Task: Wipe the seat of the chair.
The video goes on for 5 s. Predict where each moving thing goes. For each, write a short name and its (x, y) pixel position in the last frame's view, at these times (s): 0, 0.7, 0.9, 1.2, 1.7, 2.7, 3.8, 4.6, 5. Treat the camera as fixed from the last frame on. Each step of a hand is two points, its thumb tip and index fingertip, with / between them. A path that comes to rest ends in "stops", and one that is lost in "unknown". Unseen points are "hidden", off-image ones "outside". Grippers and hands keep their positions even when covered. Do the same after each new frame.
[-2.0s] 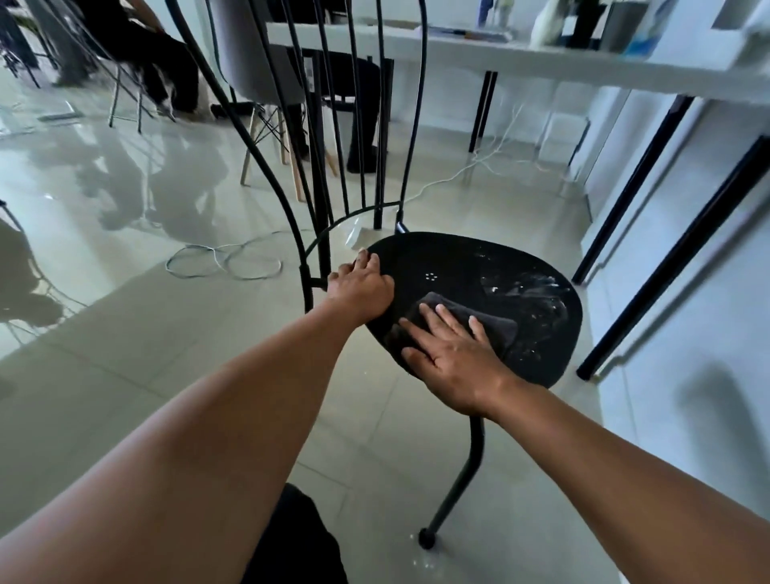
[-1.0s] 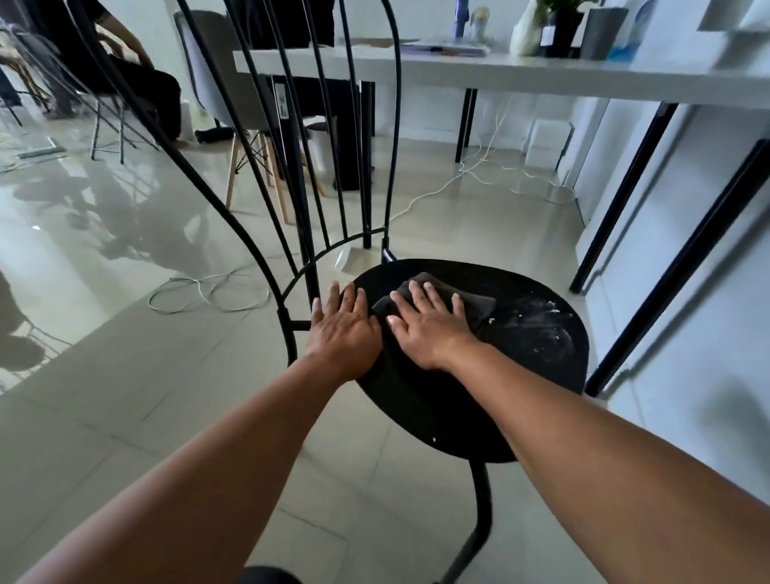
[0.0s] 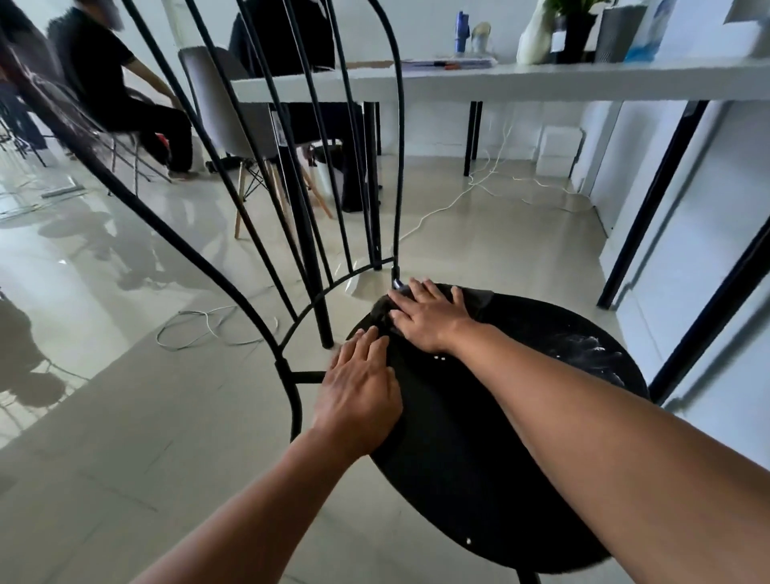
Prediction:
dark grey cleaning cloth: (431, 303) (481, 413) (491, 445) (494, 437) (499, 370) (508, 327) (513, 333) (570, 450) (554, 348)
left hand: (390, 363)/(384, 326) (390, 364)/(379, 331) (391, 366)/(378, 340) (401, 367)/(387, 344) (410, 363)/(394, 328) (422, 358)/(410, 321) (435, 361)/(429, 326) (457, 370)/(443, 336) (479, 378)/(479, 338)
right hand: (394, 311)/(393, 288) (413, 440)/(417, 388) (430, 485)/(423, 422) (452, 468)/(433, 414) (441, 394)/(443, 352) (475, 329)/(480, 305) (506, 322)/(515, 297) (540, 455)/(560, 399) (551, 340)/(564, 311)

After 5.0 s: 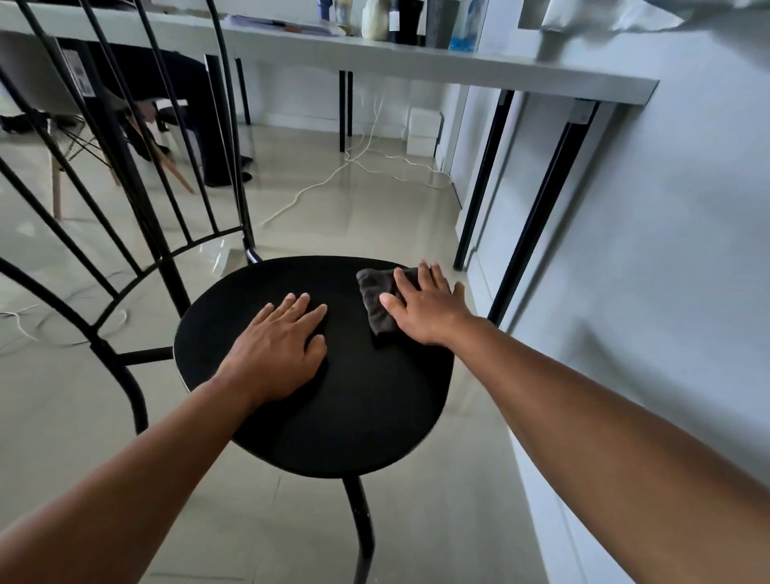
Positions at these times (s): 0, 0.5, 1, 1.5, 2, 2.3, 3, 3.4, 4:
dark grey cleaning cloth: (391, 299) (404, 325) (391, 399) (325, 268) (372, 272) (393, 341) (366, 473) (352, 501) outside
left hand: (321, 331)/(324, 296) (321, 327)/(320, 295) (317, 328)/(317, 296) (322, 329)/(317, 293) (319, 325)/(312, 295) (307, 330)/(305, 321) (327, 356)/(315, 339) (327, 359)/(314, 349) (327, 354)/(314, 341)
right hand: (385, 291)/(400, 266) (399, 327)/(413, 296) (381, 392)/(396, 346) (325, 265)/(331, 247) (376, 273)/(389, 260) (384, 347)/(402, 314) (330, 542)/(374, 473) (346, 489)/(366, 471) (343, 555)/(375, 544)

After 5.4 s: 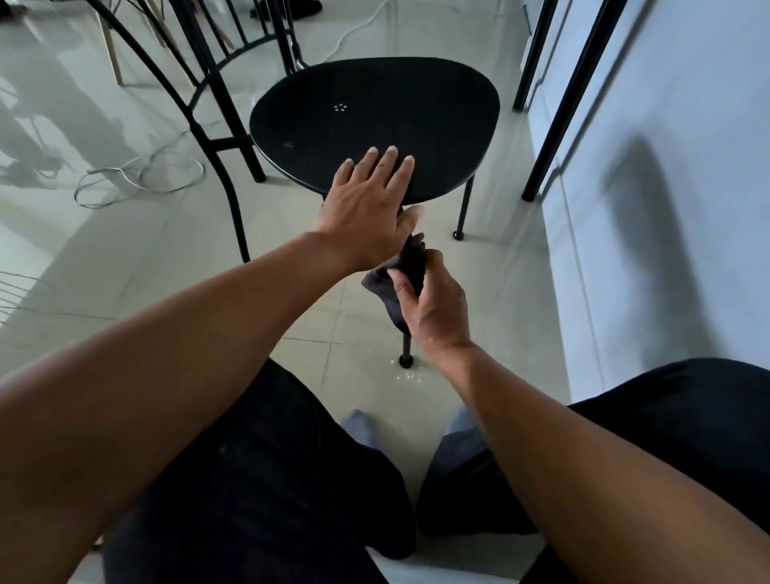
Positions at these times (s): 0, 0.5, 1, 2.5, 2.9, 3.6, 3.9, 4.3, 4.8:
dark grey cleaning cloth: (397, 279) (399, 326) (400, 352) (411, 313) (444, 210) (442, 111) (386, 82) (393, 119) (367, 123)
left hand: (414, 204)/(401, 160) (410, 202)/(400, 158) (409, 203)/(398, 159) (414, 192)/(404, 158) (404, 171)/(410, 156) (354, 153)/(332, 137) (340, 144)/(310, 115) (311, 141)/(310, 124) (390, 128)/(375, 115)
right hand: (396, 269)/(415, 271) (398, 323)/(407, 319) (398, 351)/(394, 346) (404, 306)/(393, 312) (451, 189)/(448, 197) (395, 133)/(426, 87) (349, 109)/(371, 65) (401, 152)/(390, 127) (452, 105)/(452, 85)

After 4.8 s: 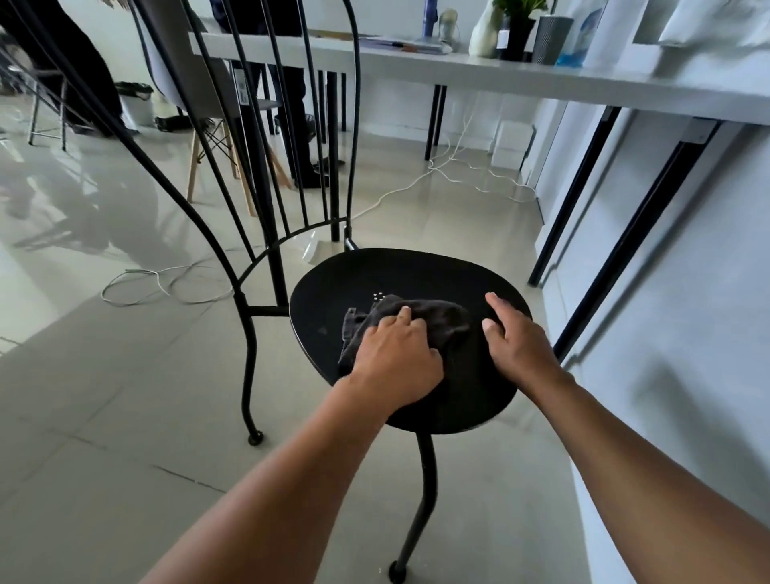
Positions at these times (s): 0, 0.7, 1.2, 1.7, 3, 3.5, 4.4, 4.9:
dark grey cleaning cloth: (403, 328) (347, 298) (369, 323) (411, 286) (461, 339) (469, 335) (516, 310) (513, 337)
left hand: (426, 341)/(411, 318) (377, 312)/(359, 285) (399, 343)/(388, 307) (445, 308)/(430, 280) (356, 341)/(338, 309) (390, 333)/(388, 311) (500, 330)/(490, 294) (504, 331)/(504, 297)
right hand: (486, 322)/(486, 300) (475, 324)/(472, 302) (476, 324)/(473, 302) (480, 323)/(483, 301) (429, 351)/(445, 322) (439, 340)/(452, 312) (522, 327)/(512, 315) (509, 338)/(510, 327)

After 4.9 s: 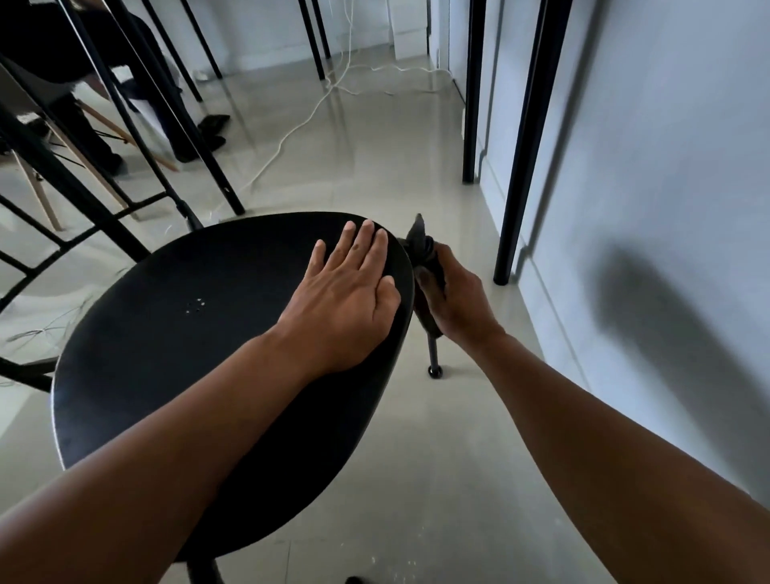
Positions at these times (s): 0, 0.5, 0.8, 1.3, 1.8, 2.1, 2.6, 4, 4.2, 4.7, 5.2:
dark grey cleaning cloth: (422, 267) (430, 352) (431, 355) (403, 231) (432, 367) (433, 341) (378, 226) (287, 472) (291, 473) (222, 558) (196, 581)
left hand: (385, 275)/(379, 225) (388, 275)/(381, 222) (388, 274)/(382, 223) (388, 274)/(386, 222) (387, 274)/(383, 226) (385, 274)/(380, 227) (343, 299)/(341, 294) (219, 471)/(204, 472) (205, 476)/(192, 488) (196, 541)/(186, 465) (76, 521)/(93, 493)
right hand: (417, 271)/(417, 255) (426, 353)/(428, 343) (429, 350)/(425, 337) (409, 230)/(402, 226) (439, 369)/(422, 360) (434, 337)/(419, 328) (381, 234)/(364, 220) (287, 566)/(348, 402) (343, 532)/(351, 449) (97, 526)/(163, 478) (192, 554)/(220, 490)

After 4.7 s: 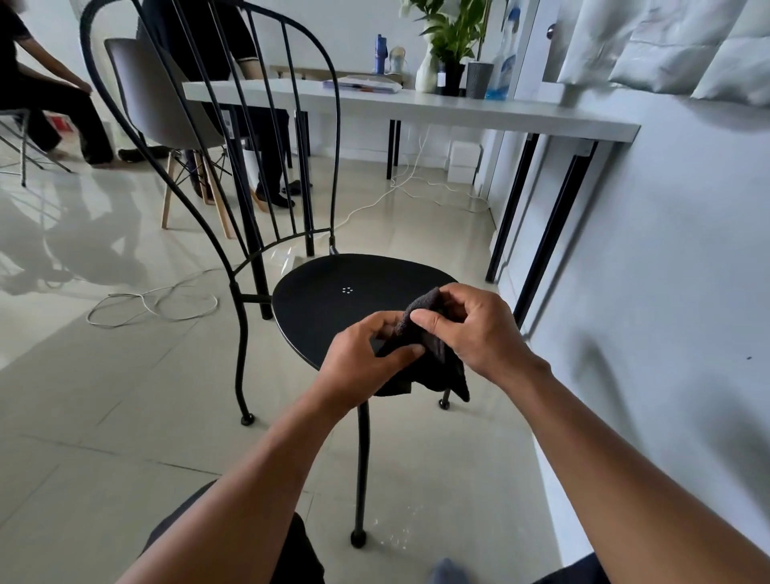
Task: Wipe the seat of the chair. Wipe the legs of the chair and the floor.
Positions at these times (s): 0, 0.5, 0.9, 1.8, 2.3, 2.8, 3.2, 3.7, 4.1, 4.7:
dark grey cleaning cloth: (427, 346) (429, 341) (429, 362) (397, 385) (373, 410) (380, 416) (377, 486) (385, 499) (381, 506) (376, 487)
left hand: (414, 343)/(408, 322) (392, 317)/(404, 308) (408, 331)/(408, 323) (373, 355)/(373, 339) (357, 395)/(363, 392) (369, 416)/(382, 366) (369, 434)/(380, 377) (383, 512)/(360, 453) (368, 484)/(364, 482) (366, 496)/(359, 490)
right hand: (414, 312)/(423, 311) (445, 321)/(443, 316) (457, 296)/(455, 314) (423, 366)/(444, 352) (366, 409)/(372, 395) (357, 445)/(367, 424) (355, 497)/(364, 485) (384, 505)/(378, 501) (388, 534)/(378, 514) (372, 525)/(354, 505)

